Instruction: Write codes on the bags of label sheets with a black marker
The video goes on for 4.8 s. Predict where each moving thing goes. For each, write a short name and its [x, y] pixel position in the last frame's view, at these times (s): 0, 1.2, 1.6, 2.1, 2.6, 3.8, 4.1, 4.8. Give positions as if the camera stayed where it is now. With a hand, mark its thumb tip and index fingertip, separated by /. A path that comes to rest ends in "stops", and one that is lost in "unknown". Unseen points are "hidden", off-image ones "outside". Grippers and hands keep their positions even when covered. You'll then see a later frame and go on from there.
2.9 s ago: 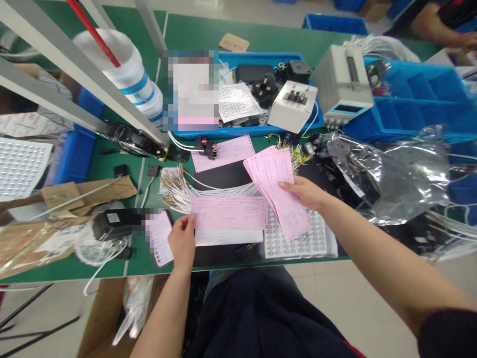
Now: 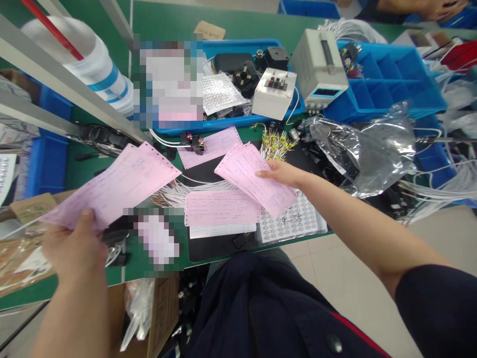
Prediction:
stack of pink paper slips: [255, 178] [253, 183] [248, 182] [242, 181] [243, 178] [229, 218] [208, 227] [18, 151]
right hand: [257, 175]/[253, 174] [256, 179]/[251, 178] [249, 178]/[244, 177] [243, 177]/[238, 175] [245, 177]/[238, 176] [221, 215]/[218, 209] [206, 225]/[205, 219] unknown

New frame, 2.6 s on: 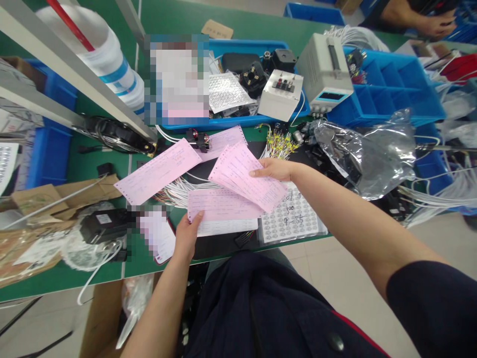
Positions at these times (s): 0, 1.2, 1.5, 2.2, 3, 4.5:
stack of pink paper slips: [247, 177] [232, 217] [213, 224] [35, 137] outside hidden
pink paper slip: [158, 172] [158, 172] [158, 172] [158, 172] [158, 172] [187, 191]
left hand: [202, 211]/[201, 208] [187, 216]/[200, 213] [176, 247]/[189, 218] unknown
right hand: [251, 176]/[243, 175] [225, 213]/[222, 207] [212, 222]/[211, 216] unknown

